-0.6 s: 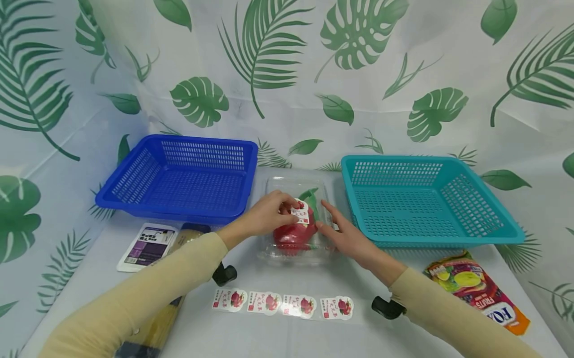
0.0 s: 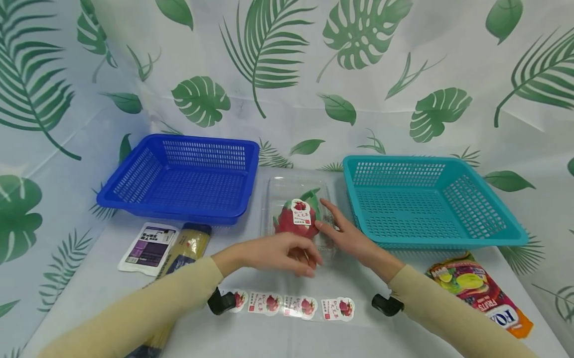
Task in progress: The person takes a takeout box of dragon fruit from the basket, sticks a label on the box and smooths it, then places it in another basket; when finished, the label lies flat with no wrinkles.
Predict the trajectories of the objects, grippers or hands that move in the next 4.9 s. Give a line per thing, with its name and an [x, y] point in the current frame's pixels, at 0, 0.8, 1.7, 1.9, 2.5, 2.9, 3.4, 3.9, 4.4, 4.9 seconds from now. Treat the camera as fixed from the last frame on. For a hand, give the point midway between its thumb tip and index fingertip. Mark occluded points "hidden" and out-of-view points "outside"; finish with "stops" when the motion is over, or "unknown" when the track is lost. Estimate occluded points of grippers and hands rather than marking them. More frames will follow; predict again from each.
clear plastic box of dragon fruit with label: [299, 219] [295, 221] [313, 152] [322, 156] [362, 161] [395, 168] [420, 181] [428, 194] [424, 197] [421, 198]
left hand: [326, 269] [327, 314] [371, 217] [375, 213] [377, 218] stops
right hand: [328, 210] [325, 213] [359, 147] [367, 150] [404, 154] [436, 160] [461, 170] [465, 177] [454, 179] [451, 183]

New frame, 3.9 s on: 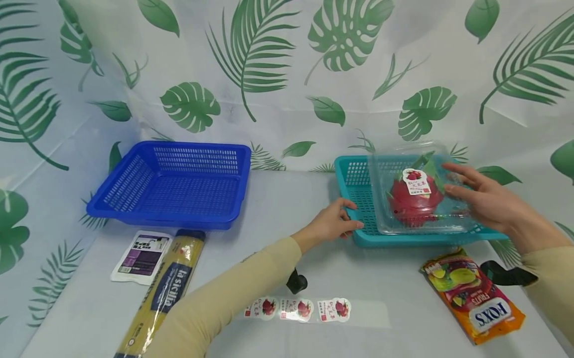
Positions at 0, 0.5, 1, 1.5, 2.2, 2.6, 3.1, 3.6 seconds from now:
clear plastic box of dragon fruit with label: [416, 191] [413, 195] [410, 196] [403, 198] [399, 201] stops
right hand: [452, 173] [442, 176] [440, 180] [435, 187] [431, 195] stops

